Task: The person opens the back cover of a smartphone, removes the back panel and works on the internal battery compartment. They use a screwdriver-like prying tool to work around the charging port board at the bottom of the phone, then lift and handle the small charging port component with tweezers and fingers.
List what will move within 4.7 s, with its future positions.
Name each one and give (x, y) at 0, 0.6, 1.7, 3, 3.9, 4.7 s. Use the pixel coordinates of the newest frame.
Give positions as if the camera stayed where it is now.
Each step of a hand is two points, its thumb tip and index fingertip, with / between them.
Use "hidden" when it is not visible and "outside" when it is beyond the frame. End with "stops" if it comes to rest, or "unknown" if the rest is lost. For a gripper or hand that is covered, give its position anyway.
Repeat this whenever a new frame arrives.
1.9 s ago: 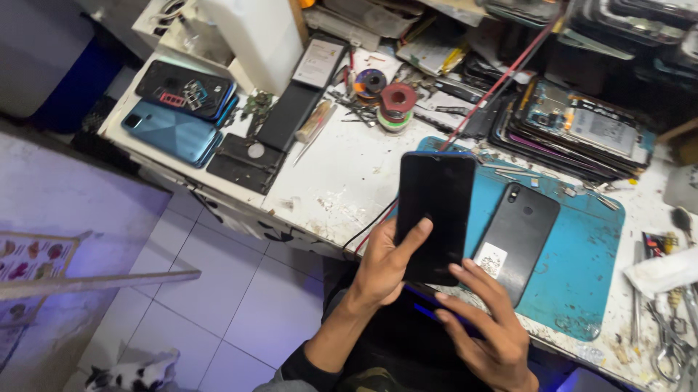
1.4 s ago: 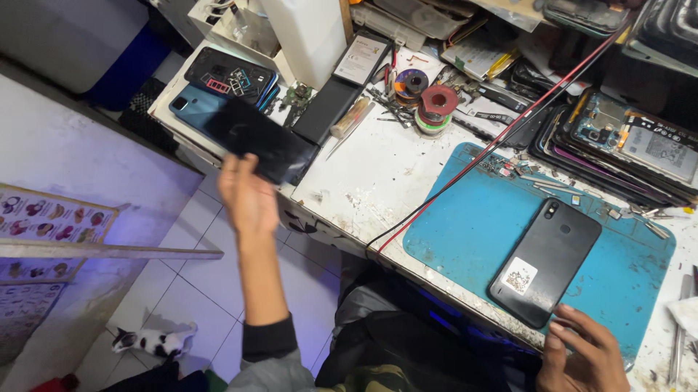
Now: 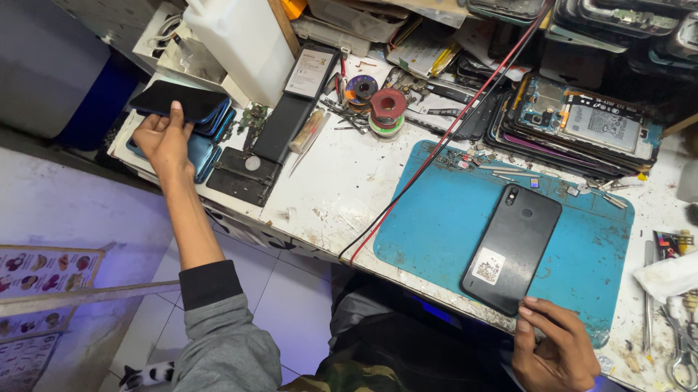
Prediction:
blue smartphone: (180, 101) (218, 113) stops
black smartphone: (510, 249) (510, 249) (473, 240) (510, 266) (528, 257) (571, 264)
left hand: (177, 86)/(173, 92) (180, 97)/(153, 92) (479, 284)/(472, 223) (502, 285)/(506, 263) (481, 248)/(508, 225) (544, 242)/(573, 209)
right hand: (521, 310)/(528, 308) (520, 309)/(525, 306) (463, 321)/(498, 298) (574, 210)/(590, 208) (600, 275)/(617, 261) (523, 260)/(528, 227)

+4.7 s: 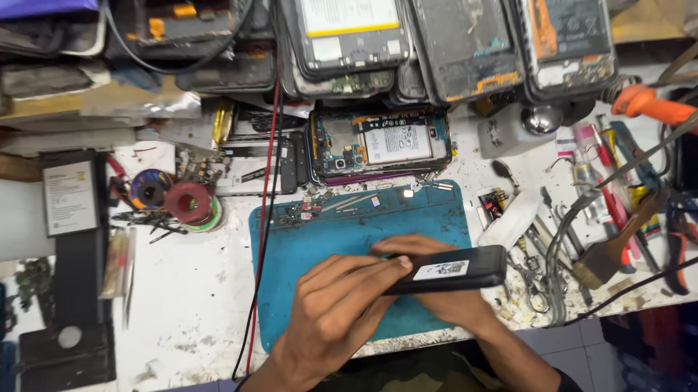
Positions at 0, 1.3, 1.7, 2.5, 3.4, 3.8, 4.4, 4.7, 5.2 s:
black smartphone: (431, 271) (351, 302) (393, 324) (414, 328) (448, 361) (351, 318) (307, 331) (308, 316) (309, 340)
left hand: (395, 293)/(401, 261) (387, 301)/(376, 285) (356, 329)/(377, 305) (382, 350)/(359, 306) outside/(403, 363) (389, 367)/(340, 251) (293, 364)/(333, 248) (309, 348)/(330, 252) (342, 346)/(322, 326)
right hand: (398, 279)/(388, 250) (447, 300)/(445, 242) (434, 310)/(441, 291) (447, 303)/(447, 288) (435, 311)/(430, 281) (428, 320)/(430, 287) (410, 221)/(410, 210) (408, 211)/(407, 205) (402, 209)/(400, 201)

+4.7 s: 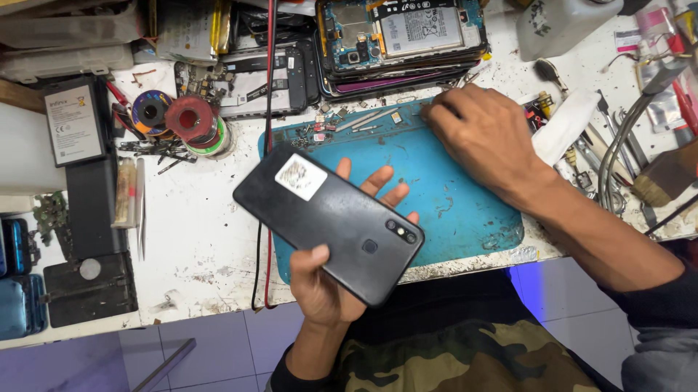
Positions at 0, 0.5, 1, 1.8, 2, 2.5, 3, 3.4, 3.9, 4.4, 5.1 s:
black smartphone: (328, 223) (331, 250) (366, 295) (375, 250) (378, 231) (374, 237) (395, 244) (392, 237) (390, 219) (407, 225) (385, 238)
left hand: (330, 247)/(350, 163) (366, 258)/(343, 235) (357, 283)/(375, 286) (402, 263)/(390, 234) (377, 221)/(384, 211) (427, 265)/(360, 186) (441, 275)/(378, 195) (440, 269)/(382, 190) (440, 250)/(372, 173) (447, 243)/(381, 175) (430, 269)/(418, 184)
right hand: (436, 123)/(435, 116) (429, 122)/(426, 114) (428, 121)/(429, 111) (462, 202)/(437, 197) (442, 279)/(414, 227) (437, 289)/(431, 245) (454, 254)/(449, 230) (448, 251)/(448, 223) (438, 228)/(438, 189) (461, 226)/(467, 213) (461, 231)/(443, 210)

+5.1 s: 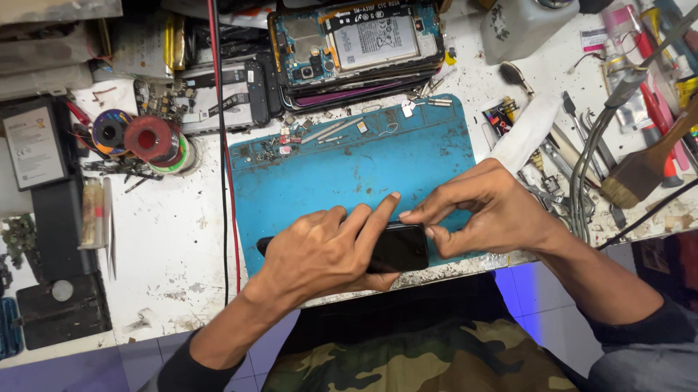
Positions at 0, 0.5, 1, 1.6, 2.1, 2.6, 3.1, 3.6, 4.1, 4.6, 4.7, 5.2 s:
black smartphone: (354, 248) (337, 243) (319, 223) (313, 206) (330, 220) (352, 222) (360, 213) (362, 247) (342, 227) (352, 233) (356, 236) (347, 218)
black phone back cover: hidden hidden hidden hidden hidden hidden hidden hidden (355, 234) (368, 239) (373, 241) (362, 220)
left hand: (401, 278)/(385, 193) (363, 236)/(387, 202) (393, 267)/(362, 207) (360, 233)/(217, 174) (374, 259)/(282, 181) (400, 262)/(310, 183) (399, 256)/(321, 169) (360, 260)/(369, 191) (322, 213)/(404, 208) (345, 220)/(412, 198) (349, 225)/(414, 202) (343, 211)/(376, 168)
right hand: (431, 238)/(412, 218) (439, 247)/(416, 229) (415, 252)/(396, 242) (396, 270)/(376, 233) (388, 274)/(376, 238) (397, 250)/(390, 218) (405, 214)/(394, 160) (401, 212)/(391, 161) (400, 198)/(399, 156) (418, 193)/(422, 165) (423, 195)/(426, 164) (406, 229)/(405, 135)

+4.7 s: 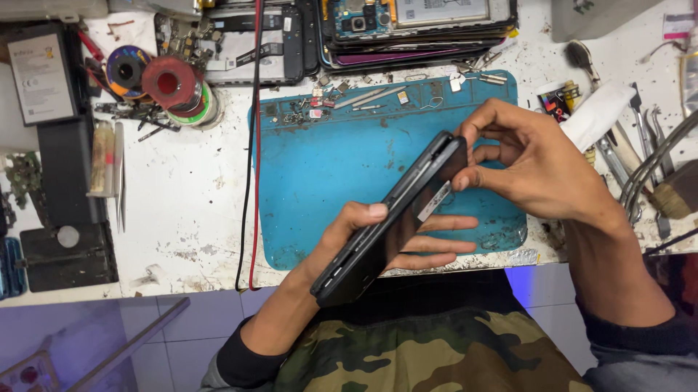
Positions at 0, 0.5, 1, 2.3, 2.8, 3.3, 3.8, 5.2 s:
black smartphone: (382, 216) (377, 196) (349, 193) (326, 208) (318, 213) (317, 218) (311, 221) (419, 200)
black phone back cover: (399, 223) (392, 201) (380, 188) (422, 171) (448, 178) (467, 225) (457, 210) (203, 234)
left hand: (383, 204)/(448, 187) (378, 188)/(412, 145) (344, 187)/(382, 140) (283, 208)/(335, 150) (320, 221)/(328, 162) (318, 235)/(331, 210) (313, 238)/(323, 211) (421, 204)/(436, 195)
right hand: (458, 180)/(466, 147) (441, 215)/(458, 111) (393, 294)/(400, 199) (482, 228)/(491, 171) (519, 228)/(525, 168) (553, 196)/(518, 153) (550, 190)/(519, 146) (207, 180)/(194, 173)

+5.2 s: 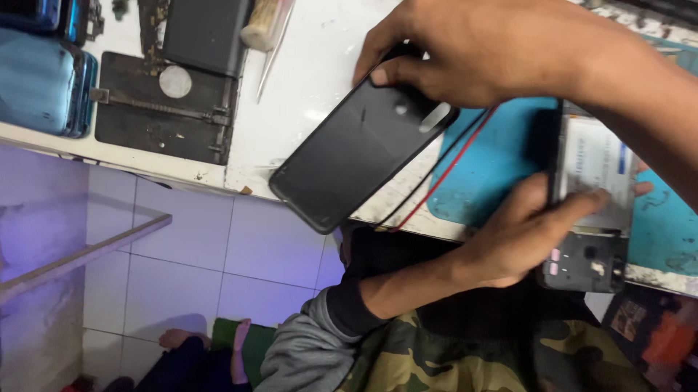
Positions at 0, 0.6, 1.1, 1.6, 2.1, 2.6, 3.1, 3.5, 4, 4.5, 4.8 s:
black smartphone: (591, 194) (596, 249) (596, 195) (583, 190) (562, 184) (543, 213) (551, 214) (569, 213) (562, 214) (563, 217) (572, 213)
black phone back cover: (362, 144) (359, 124) (359, 130) (361, 111) stops
left hand: (600, 198)/(615, 194) (600, 221)/(603, 234) (597, 208)/(619, 189) (578, 201)/(606, 168) (604, 189)/(611, 143) (514, 239)/(530, 219) (525, 229)/(535, 205) (549, 214)/(534, 161) (446, 190)/(515, 157) (460, 199)/(531, 164) (469, 210)/(539, 178)
right hand: (385, 79)/(361, 65) (484, 149)/(431, 93) (399, 301)/(358, 235) (479, 320)/(439, 286) (585, 267)/(649, 198) (652, 234)/outside (623, 261)/(685, 192) (637, 259)/outside (631, 257)/(689, 195) (615, 249)/(672, 194) (628, 236)/(684, 181)

